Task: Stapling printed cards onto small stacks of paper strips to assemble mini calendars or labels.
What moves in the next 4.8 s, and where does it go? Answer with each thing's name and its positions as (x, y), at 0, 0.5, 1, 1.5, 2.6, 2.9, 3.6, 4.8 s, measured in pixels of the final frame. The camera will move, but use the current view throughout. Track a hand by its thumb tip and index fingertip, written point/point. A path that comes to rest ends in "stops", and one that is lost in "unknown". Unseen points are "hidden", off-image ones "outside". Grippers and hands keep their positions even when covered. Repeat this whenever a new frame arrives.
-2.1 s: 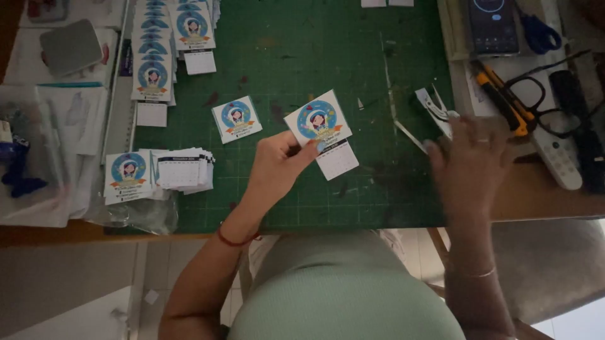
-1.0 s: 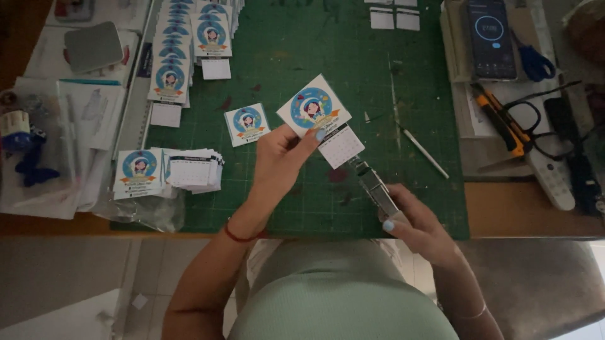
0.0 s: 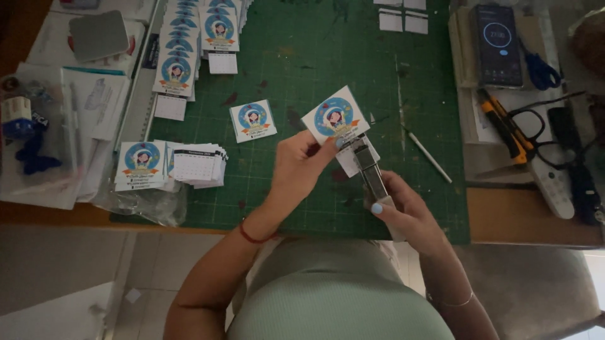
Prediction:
printed card with calendar pad: (340, 128) (344, 128) (353, 125) (354, 128) (366, 99) (352, 109) (216, 39) (217, 50)
metal plier stapler: (372, 176) (375, 173) (382, 170) (383, 173) (377, 144) (373, 153) (381, 175) (449, 132)
printed card with blue logo: (252, 121) (252, 121) (252, 121) (252, 121) (252, 121) (252, 121) (252, 121) (260, 110)
left hand: (336, 135)/(337, 153) (341, 137)/(330, 164) (352, 142)/(345, 163) (350, 144)/(339, 169) (389, 172)/(382, 156) (380, 169)/(363, 138) (209, 37)/(208, 8) (252, 128)/(240, 115)
right hand: (372, 211)/(364, 179) (370, 205)/(369, 177) (375, 193)/(375, 188) (374, 196)/(374, 185) (370, 166)/(363, 159) (370, 177)/(369, 167) (379, 199)/(386, 172) (441, 151)/(466, 138)

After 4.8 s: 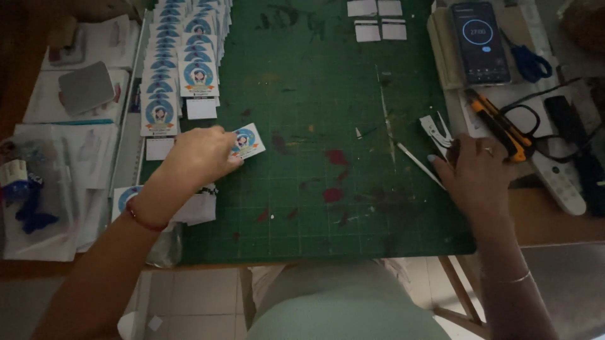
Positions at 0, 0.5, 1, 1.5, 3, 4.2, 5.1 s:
metal plier stapler: (441, 140) (448, 157) stops
white craft knife: (419, 164) (409, 154) (401, 68) (393, 48) (375, 183) (353, 202) (355, 199)
small calendar pad: (368, 31) (368, 31) (368, 31) (375, 30) (349, 188) (338, 199) (338, 200)
left hand: (240, 161)/(228, 149) (248, 166)/(246, 168) (328, 75)/(326, 75) (363, 34)/(373, 22) (311, 204)/(317, 168) (326, 205)/(330, 200) (325, 204)/(327, 202)
right hand: (435, 160)/(460, 143) (423, 171)/(432, 167) (413, 87)/(414, 81) (406, 69)/(400, 57) (366, 194)/(367, 197) (359, 202)/(350, 195) (358, 204)/(354, 192)

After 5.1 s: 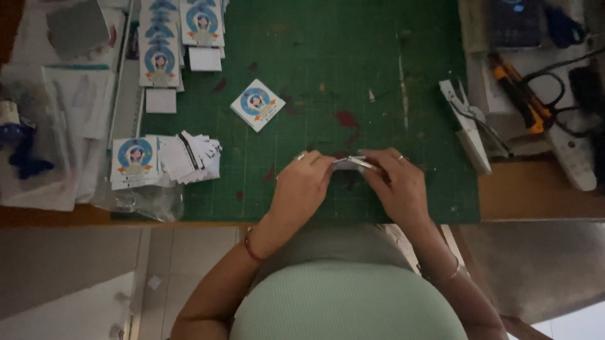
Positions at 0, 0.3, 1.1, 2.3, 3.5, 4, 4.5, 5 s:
white craft knife: (364, 163) (408, 128) (418, 134) stops
small calendar pad: (346, 163) (345, 161) (345, 160) (352, 161) (349, 161) (346, 172) (346, 175) (355, 179)
printed card with blue logo: (257, 105) (257, 105) (257, 105) (261, 99) (307, 120) (331, 143) (336, 147) (345, 150)
left hand: (331, 168)/(333, 166) (330, 166)/(331, 165) (328, 164)/(328, 164) (268, 116)/(243, 87) (298, 133)/(302, 114) (322, 152)/(327, 136) (324, 155)/(332, 141) (335, 156)/(342, 140)
right hand: (366, 168)/(363, 156) (419, 145)/(418, 137) (363, 169)/(359, 158) (368, 165)/(368, 162) (367, 163)/(362, 160) (362, 169)/(357, 169) (362, 172)/(359, 173) (365, 161)/(358, 161)

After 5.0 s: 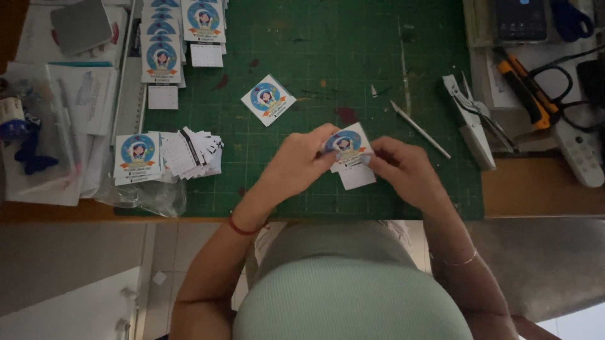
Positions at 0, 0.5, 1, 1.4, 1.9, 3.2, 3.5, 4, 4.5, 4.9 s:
metal plier stapler: (470, 121) (470, 121) (470, 121) (470, 121) (470, 121) (470, 121) (470, 121) (464, 117) (396, 184) (380, 172)
small calendar pad: (357, 176) (367, 173) (367, 168) (368, 168) (368, 168) (367, 167) (357, 155) (354, 146) (354, 136) (359, 143)
printed card with blue logo: (347, 147) (352, 140) (348, 134) (346, 133) (346, 134) (346, 133) (331, 122) (325, 114) (320, 103) (328, 108)
left hand: (337, 153)/(344, 137) (352, 158)/(352, 158) (350, 152)/(352, 154) (350, 151)/(351, 154) (352, 153)/(353, 156) (348, 152)/(350, 160) (335, 144)/(338, 142) (329, 136)/(334, 135) (329, 125)/(332, 135) (336, 129)/(339, 139)
right hand: (367, 158)/(360, 158) (376, 154)/(370, 157) (375, 159)/(368, 165) (375, 160)/(367, 167) (376, 160)/(368, 167) (377, 161)/(366, 162) (458, 127)/(478, 108) (476, 143)/(484, 127) (410, 215)/(402, 176) (391, 204)/(385, 164)

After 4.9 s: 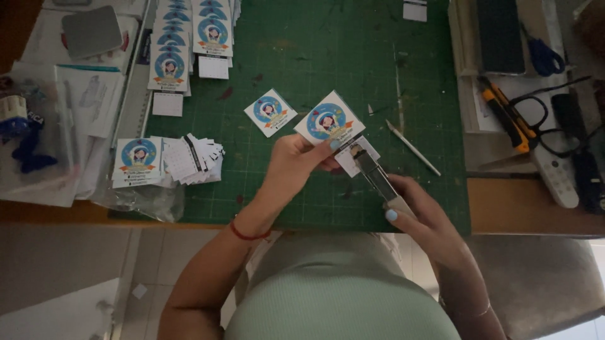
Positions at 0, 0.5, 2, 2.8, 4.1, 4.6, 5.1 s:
metal plier stapler: (380, 181) (371, 174) (378, 180) (387, 171) (361, 168) (363, 163) (364, 160)
small calendar pad: (356, 157) (357, 156) (367, 157) (373, 150) (212, 79) stops
printed card with blue logo: (329, 123) (331, 122) (348, 118) (362, 102) (207, 47) stops
left hand: (336, 143)/(337, 152) (334, 143)/(337, 148) (345, 142)/(343, 158) (405, 211)/(387, 165) (191, 38)/(196, 19) (179, 16)/(183, 7) (179, 4)/outside
right hand: (385, 216)/(379, 178) (376, 209)/(374, 173) (378, 208)/(375, 182) (382, 192)/(374, 169) (367, 196)/(377, 162) stops

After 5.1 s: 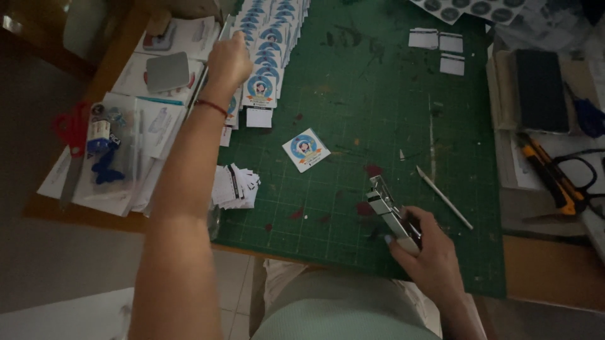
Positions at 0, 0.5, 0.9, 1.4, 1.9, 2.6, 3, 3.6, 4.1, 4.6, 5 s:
metal plier stapler: (393, 215) (395, 215) (396, 217) (399, 220) (479, 207) (489, 207) (499, 206) stops
white craft knife: (445, 198) (445, 198) (445, 198) (445, 198) (445, 198) (445, 198) (437, 197) (456, 121) (449, 62) (443, 55) (447, 42)
printed card with blue logo: (306, 149) (306, 149) (306, 149) (306, 149) (306, 149) (306, 156) (309, 164) (328, 167) (328, 167) (328, 167) hidden
small calendar pad: (423, 39) (423, 39) (423, 39) (423, 39) (423, 39) (423, 39) (423, 39) (423, 39) (434, 37) (435, 37) (438, 31)
left hand: (240, 55)/(239, 42) (242, 45)/(243, 28) (256, 38)/(269, 29) (270, 44)/(268, 29) (304, 166)/(289, 142) (292, 158)/(291, 145) (295, 163)/(295, 159) (389, 76)/(387, 73) (415, 44)/(432, 29) (415, 41)/(430, 37) (429, 44)/(427, 39)
right hand: (392, 243)/(404, 211) (393, 245)/(405, 212) (395, 245)/(408, 214) (397, 248)/(411, 216) (465, 233)/(494, 217) (479, 225)/(514, 219) (451, 222)/(466, 208) (469, 142)/(471, 139) (456, 93)/(457, 76) (450, 83)/(449, 60) (452, 70)/(453, 47)

